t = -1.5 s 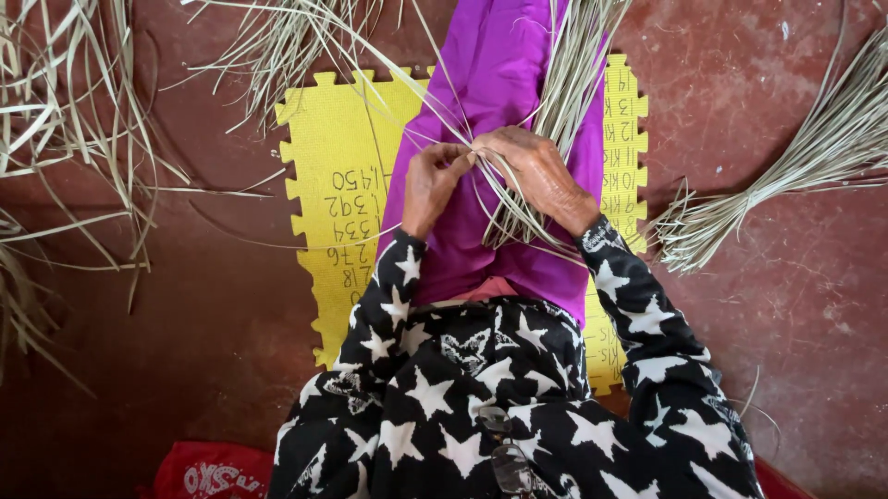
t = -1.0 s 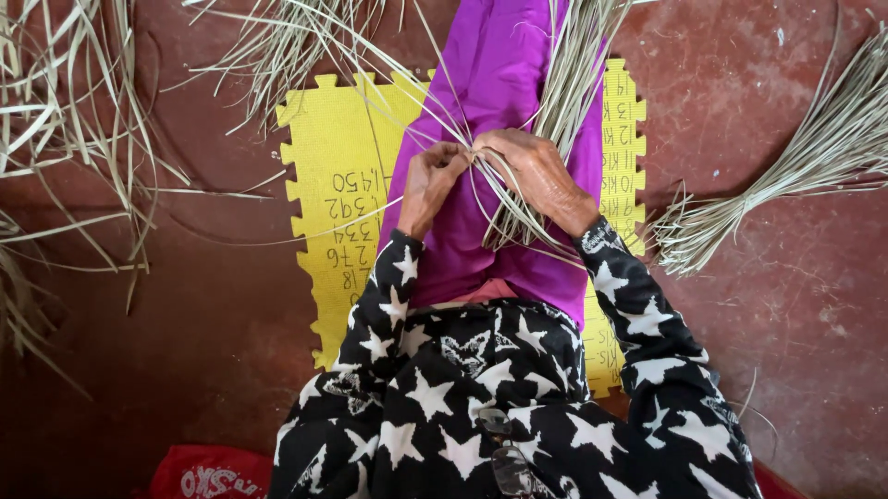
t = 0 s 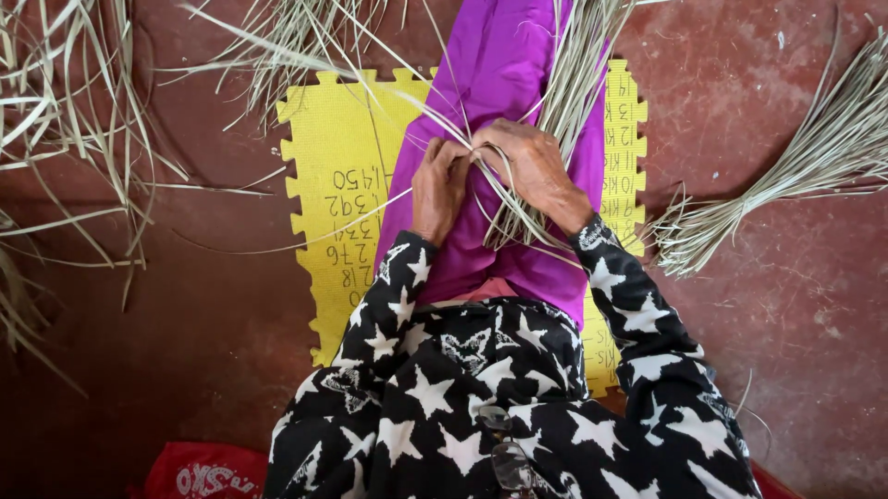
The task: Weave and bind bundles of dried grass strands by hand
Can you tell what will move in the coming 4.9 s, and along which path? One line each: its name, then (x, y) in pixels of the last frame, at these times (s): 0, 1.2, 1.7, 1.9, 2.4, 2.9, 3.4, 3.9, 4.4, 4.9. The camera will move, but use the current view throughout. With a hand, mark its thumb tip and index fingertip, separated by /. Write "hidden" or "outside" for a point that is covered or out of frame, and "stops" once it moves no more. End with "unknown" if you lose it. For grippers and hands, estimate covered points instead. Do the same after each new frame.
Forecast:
partly woven grass strands: (472, 150) (466, 150) (472, 155) (475, 158) (474, 157) (482, 161) (488, 162) (493, 158) stops
left hand: (470, 159)/(469, 158) (469, 151)/(465, 157) (470, 155)/(466, 161) (474, 154)/(467, 159) (468, 162)/(468, 163) (482, 162)/(479, 167) (489, 162)/(487, 162) (478, 141)/(483, 142) (487, 152)/(480, 157) (487, 165)/(490, 158)
right hand: (481, 154)/(474, 149) (461, 83)/(454, 41) (489, 163)/(491, 166) (484, 200)/(482, 202) (477, 174)/(482, 178) (476, 173)/(467, 173) (495, 172)/(484, 185) (498, 166)/(484, 179) (498, 163)/(483, 174) (499, 162)/(488, 181)

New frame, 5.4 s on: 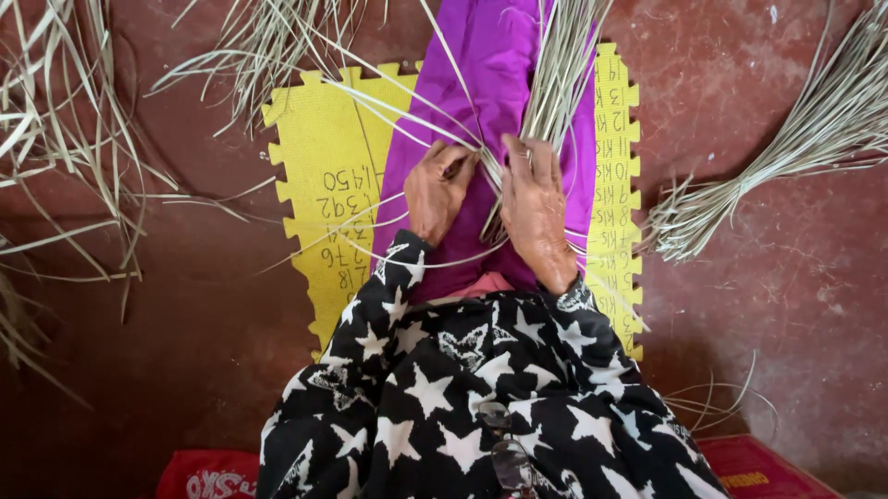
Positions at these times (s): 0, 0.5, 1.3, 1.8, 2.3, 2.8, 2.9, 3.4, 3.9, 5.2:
right hand: (506, 172)/(502, 139) (466, 150)/(464, 143) (502, 165)/(508, 124) (489, 172)/(481, 162) (488, 168)/(487, 161) (482, 173)/(486, 177) (476, 171)/(475, 177) (490, 141)/(482, 143) (491, 155)/(494, 156) (471, 184)/(496, 151)

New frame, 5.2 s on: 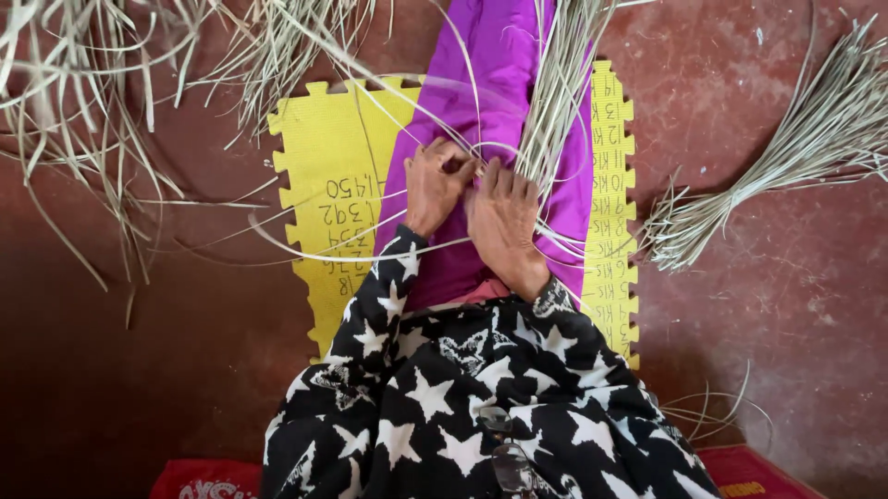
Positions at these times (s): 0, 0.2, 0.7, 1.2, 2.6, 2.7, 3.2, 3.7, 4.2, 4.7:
partly woven grass strands: (477, 161) (477, 161) (480, 159) (479, 158) (477, 168) (475, 167) (475, 165) (517, 168) (517, 162) (523, 152)
bundle of dried grass strands: (556, 94) (556, 94) (556, 94) (556, 94) (556, 94) (556, 94) (548, 96) (555, 85) (563, 74) (563, 74)
left hand: (479, 165)/(470, 168) (479, 163)/(468, 166) (474, 149)/(463, 153) (368, 91)/(385, 94) (479, 163)/(462, 175) (480, 165)/(464, 175) (480, 163)/(466, 169) (499, 167)/(491, 172) (494, 169)/(480, 166) (493, 160)/(476, 154)
right hand: (473, 192)/(497, 160) (474, 193)/(488, 170) (485, 205)/(484, 166) (484, 194)/(484, 158) (524, 94)/(571, 87) (525, 82)/(564, 84) (531, 93)/(575, 48) unknown

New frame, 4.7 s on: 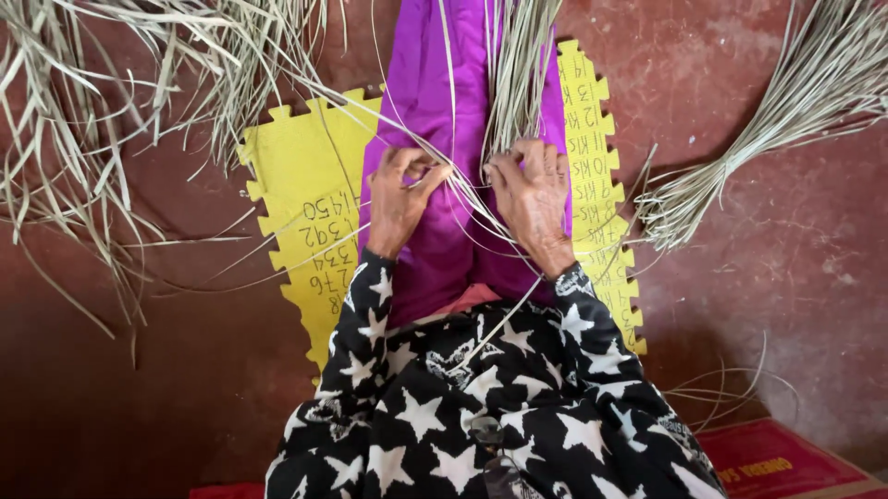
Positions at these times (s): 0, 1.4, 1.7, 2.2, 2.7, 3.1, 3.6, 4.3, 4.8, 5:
partly woven grass strands: (452, 171) (462, 183) (443, 179) (443, 179) (420, 170) (422, 165) (416, 167) (412, 171) stops
single dried grass strand: hidden (542, 120) (519, 144) (415, 161) (426, 166) hidden hidden hidden hidden hidden
left hand: (452, 166)/(435, 162) (457, 187)/(466, 176) (469, 186)/(484, 166) (353, 181)/(356, 177) (440, 174)/(422, 157) (442, 170)/(435, 170) (439, 170)/(435, 170) (431, 166)/(434, 169) (438, 170)/(436, 168) (439, 170)/(436, 167)
right hand: (483, 163)/(496, 162) (544, 138)/(536, 126) (529, 162)/(519, 156) (504, 157)/(497, 152) (444, 168)/(440, 164) (446, 163)/(444, 158) (463, 156)/(440, 143) (434, 187)/(431, 182) (453, 167)/(448, 170) (439, 183)/(447, 175)

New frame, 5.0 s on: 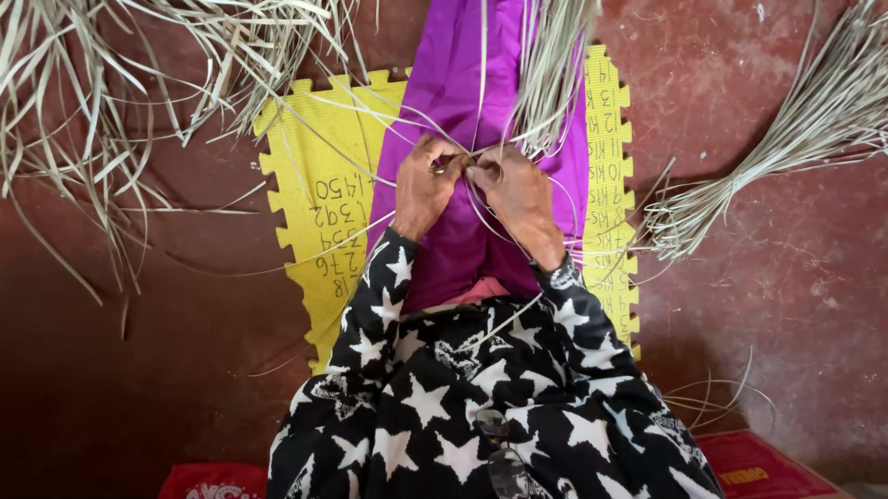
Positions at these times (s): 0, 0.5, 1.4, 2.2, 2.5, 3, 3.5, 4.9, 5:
left hand: (467, 162)/(464, 158) (468, 163)/(467, 159) (469, 162)/(463, 164) (471, 161)/(459, 168) (472, 161)/(460, 161) (470, 166)/(462, 167) (460, 156)/(449, 160) (392, 11)/outside outside
right hand: (466, 175)/(475, 167) (469, 171)/(474, 165) (482, 159)/(472, 149) (555, 193)/(625, 164) (502, 265)/(463, 239) (468, 168)/(479, 171) (451, 195)/(450, 202) (473, 192)/(464, 205) (473, 191)/(465, 203)

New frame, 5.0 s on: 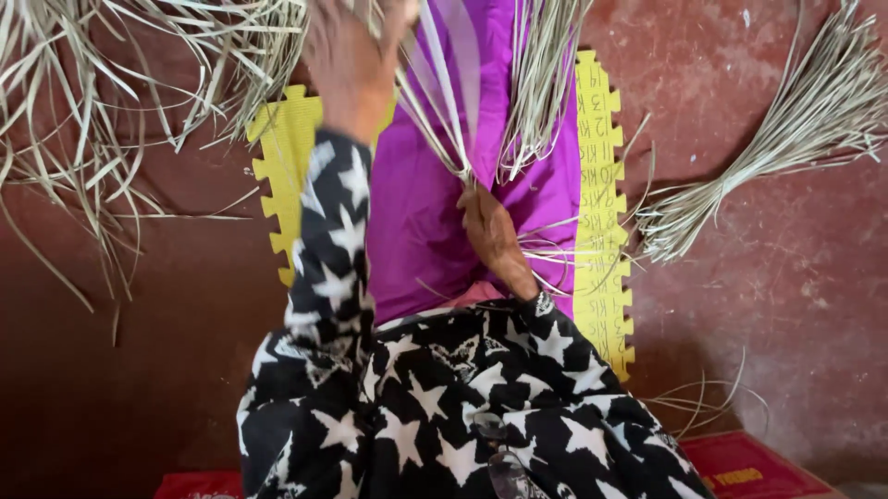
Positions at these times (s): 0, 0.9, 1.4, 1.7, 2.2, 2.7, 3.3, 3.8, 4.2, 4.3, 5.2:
partly woven grass strands: (468, 177) (473, 171) (473, 169) (472, 165) (465, 166) (458, 166) (460, 164) (457, 173) (460, 172) (464, 170) (454, 165)
left hand: (403, 4)/outside (463, 158)/(462, 161) (462, 170)/(461, 160) (463, 170)/(464, 164) (457, 168)/(455, 165) stops
right hand: (469, 193)/(461, 206) (472, 185)/(457, 200) (470, 181)/(455, 199) (474, 184)/(459, 199) (479, 176)/(481, 167) (464, 182)/(454, 164) (472, 183)/(450, 157) (453, 186)/(454, 183) (451, 196)/(455, 196) (459, 188)/(463, 188) (457, 167)/(450, 165)

